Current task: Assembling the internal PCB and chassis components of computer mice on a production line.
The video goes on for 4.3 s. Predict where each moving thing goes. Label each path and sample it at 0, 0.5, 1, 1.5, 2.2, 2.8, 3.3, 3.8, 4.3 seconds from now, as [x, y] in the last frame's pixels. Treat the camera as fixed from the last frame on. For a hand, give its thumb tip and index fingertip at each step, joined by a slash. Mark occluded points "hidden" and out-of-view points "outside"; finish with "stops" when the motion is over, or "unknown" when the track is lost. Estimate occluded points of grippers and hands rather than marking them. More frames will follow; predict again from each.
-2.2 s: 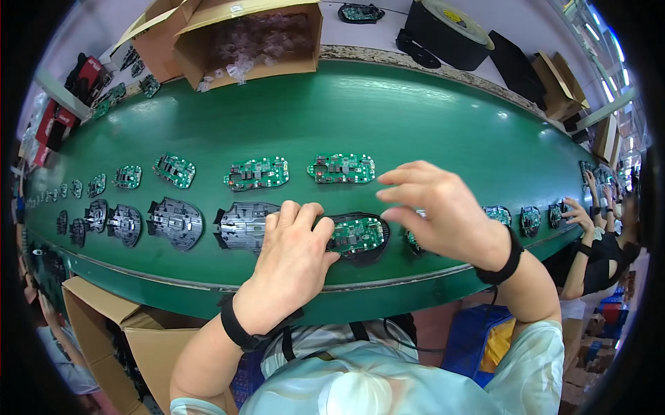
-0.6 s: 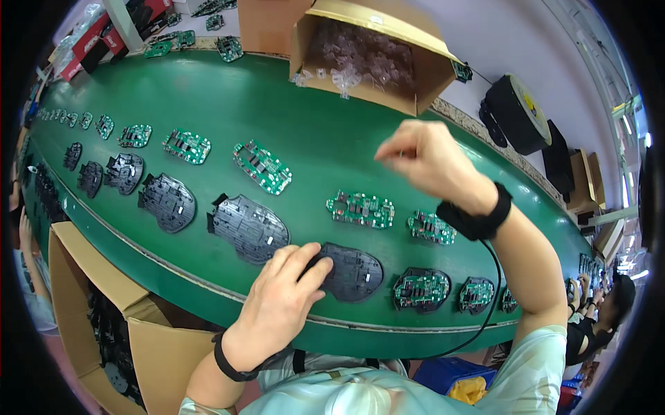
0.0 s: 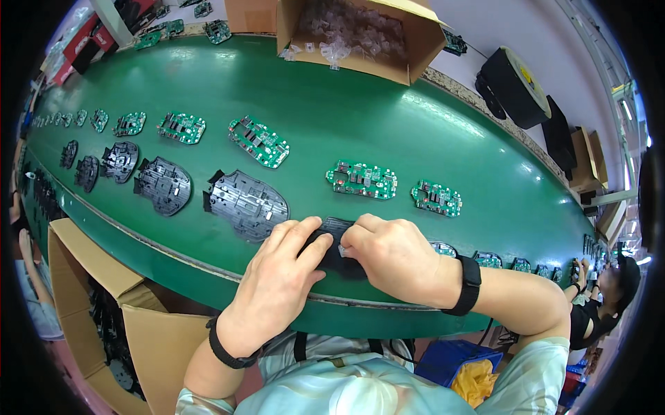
green circuit board: [436, 197] [436, 197] [436, 197] [423, 211] [344, 246] [341, 242] [350, 237] [369, 245] [394, 252]
black mouse base: [339, 247] [330, 247] [340, 245] [341, 247] [334, 243] [340, 235] [356, 232] [380, 247] [409, 259]
left hand: [313, 278]/[329, 238] [303, 279]/[320, 237] [301, 273]/[318, 224] [305, 274]/[320, 219] [306, 271]/[324, 206] [313, 265]/[333, 207] [337, 257]/[347, 216] [359, 260]/[368, 239] [374, 268]/[397, 250]
right hand: [353, 255]/[353, 247] [343, 256]/[349, 247] [437, 221]/[433, 186] [431, 237]/[432, 208] [358, 270]/[351, 244] [361, 264]/[356, 239] [374, 257]/[370, 234] [395, 269]/[392, 248] [427, 256]/[425, 247]

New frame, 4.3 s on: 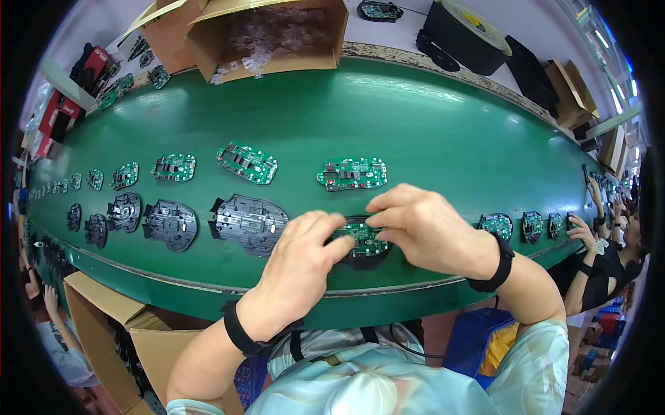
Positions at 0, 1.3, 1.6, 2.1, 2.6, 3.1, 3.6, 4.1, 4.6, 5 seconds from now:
green circuit board: [361, 239] [367, 230] [358, 228] [379, 232] [380, 233] [403, 242] [387, 242] stops
black mouse base: [359, 244] [363, 233] [356, 231] [376, 236] [379, 236] [402, 247] [383, 246] stops
black mouse base: [249, 223] [249, 223] [249, 223] [249, 223] [249, 223] [249, 223] [343, 238] [354, 249] [346, 245] [350, 245]
small clear plastic lens: hidden hidden hidden hidden hidden hidden [262, 77] [265, 132] [295, 246] [295, 248]
left hand: [331, 259]/[348, 237] [347, 260]/[360, 240] [341, 258]/[350, 240] [359, 264]/[374, 241] [363, 263]/[376, 240] [380, 287]/[403, 252] [284, 275]/[280, 230] [269, 276]/[267, 244] [276, 279]/[272, 245] [276, 279]/[270, 243]
right hand: [382, 236]/[378, 227] [387, 236]/[383, 221] [378, 232]/[375, 222] [400, 242]/[401, 227] [400, 239]/[400, 226] [423, 253]/[420, 237] [264, 82]/[276, 73] [273, 125]/[271, 127] [305, 251]/[304, 244] [318, 240]/[313, 223]

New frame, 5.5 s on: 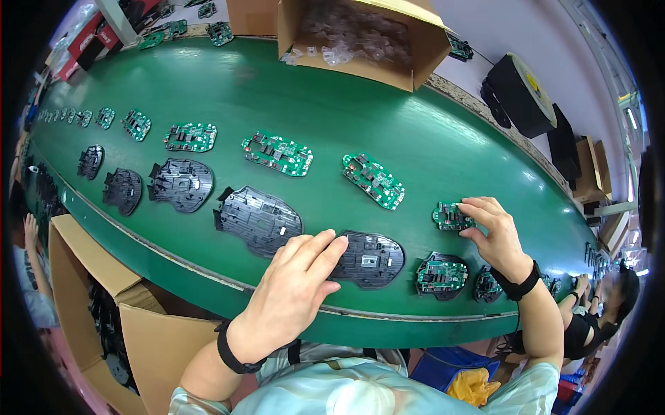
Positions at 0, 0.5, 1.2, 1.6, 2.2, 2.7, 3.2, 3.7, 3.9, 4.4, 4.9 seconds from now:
green circuit board: [454, 216] [372, 257] [381, 251] [389, 245] [403, 236] [414, 234] [426, 245] [451, 249] [447, 246] [490, 270] [482, 261]
black mouse base: [365, 258] [372, 258] [385, 246] [398, 240] [416, 230] [425, 230] [435, 245] [455, 251] [451, 248] [490, 275] [483, 265]
black mouse base: [259, 219] [259, 219] [259, 219] [259, 219] [259, 219] [259, 219] [259, 219] [259, 219] [259, 219] [259, 219] [385, 251]
left hand: [331, 288]/[345, 238] [339, 289]/[356, 224] [349, 283]/[371, 216] [359, 278]/[382, 213] [369, 269]/[395, 214] [384, 258]/[394, 230] [391, 263]/[401, 241] [402, 276]/[430, 256] [404, 276]/[426, 253] [445, 307]/[464, 274] [357, 285]/[371, 238]
right hand: [463, 236]/[461, 208] [395, 282]/[390, 254] [398, 278]/[396, 254] [403, 273]/[402, 249] [410, 264]/[414, 242] [420, 261]/[420, 240] [421, 272]/[430, 255] [447, 260]/[454, 247] [442, 258]/[446, 244] [478, 277]/[479, 260] [388, 71]/[381, 61]

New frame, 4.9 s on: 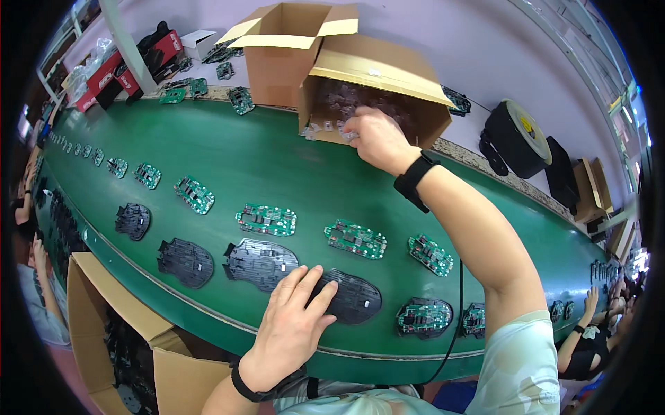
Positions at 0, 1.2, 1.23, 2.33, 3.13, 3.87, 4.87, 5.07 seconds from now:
green circuit board: [430, 254] [430, 254] [430, 254] [430, 254] [432, 243] [363, 298] [364, 293] [365, 292]
black mouse base: [346, 296] [338, 293] [339, 293] [356, 295] stops
small clear plastic lens: [346, 134] hidden hidden [357, 295] [357, 295] hidden hidden hidden
left hand: [328, 321]/[335, 286] [312, 316]/[325, 285] [313, 315]/[325, 285] [326, 322]/[345, 293] [328, 325]/[353, 300] [334, 321]/[351, 270] [341, 318]/[362, 273] [341, 316]/[362, 273]
right hand: [357, 141]/[351, 133] [348, 301]/[345, 296] [348, 300]/[346, 296] [401, 281]/[406, 271] [434, 266]/[436, 233] [380, 321]/[371, 298] [374, 318]/[369, 295] [373, 314]/[371, 293]

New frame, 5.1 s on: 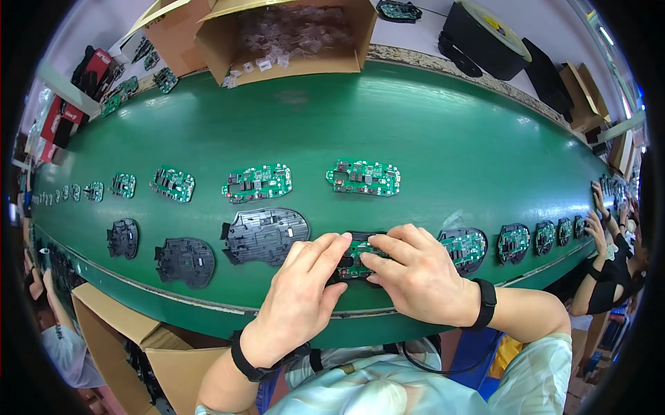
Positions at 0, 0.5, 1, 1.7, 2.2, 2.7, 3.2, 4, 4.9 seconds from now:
green circuit board: [359, 257] [368, 252] [378, 253] [402, 257] [407, 253] [417, 263] [397, 278] stops
black mouse base: [357, 258] [368, 254] [378, 255] [400, 261] [405, 257] [415, 267] [398, 282] stops
black mouse base: [265, 236] [265, 236] [265, 236] [265, 236] [265, 236] [265, 236] [341, 240] [353, 250] [342, 249]
small clear plastic lens: hidden hidden hidden hidden hidden hidden hidden [334, 244] [331, 262]
left hand: [339, 290]/[349, 236] [350, 283]/[350, 241] [353, 276]/[358, 249] [368, 283]/[384, 262] [370, 287]/[387, 260] [399, 293]/[406, 267] [316, 290]/[311, 252] [315, 303]/[308, 265] [307, 295]/[307, 261]
right hand: [376, 281]/[367, 256] [378, 273]/[370, 253] [385, 272]/[379, 256] [416, 259]/[411, 239] [416, 256]/[410, 237] [429, 266]/[423, 246] [314, 87]/[326, 81] [345, 246]/[339, 236] [342, 266]/[330, 255]

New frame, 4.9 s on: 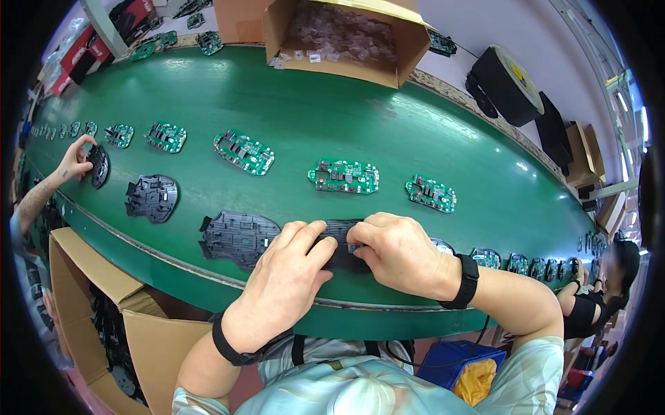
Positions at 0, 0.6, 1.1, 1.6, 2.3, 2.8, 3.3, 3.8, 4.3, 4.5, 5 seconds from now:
green circuit board: [430, 193] [433, 194] [432, 199] [360, 249] [357, 246] [358, 244] [354, 243] stops
black mouse base: [342, 245] [357, 246] [358, 251] [360, 251] [361, 246] [363, 243] [359, 241] stops
left hand: [322, 278]/[333, 242] [323, 279]/[337, 240] [326, 279]/[338, 227] [336, 281]/[352, 217] [332, 280]/[352, 220] [335, 275]/[348, 222] [333, 276]/[347, 220] [331, 274]/[347, 228] [338, 263]/[343, 231] [332, 263]/[339, 233] [335, 258]/[338, 236]
right hand: [362, 253]/[353, 241] [443, 216]/[443, 182] [439, 220]/[437, 195] [379, 275]/[375, 252] [371, 272]/[368, 251] [372, 271]/[369, 249] [369, 269]/[366, 247] stops

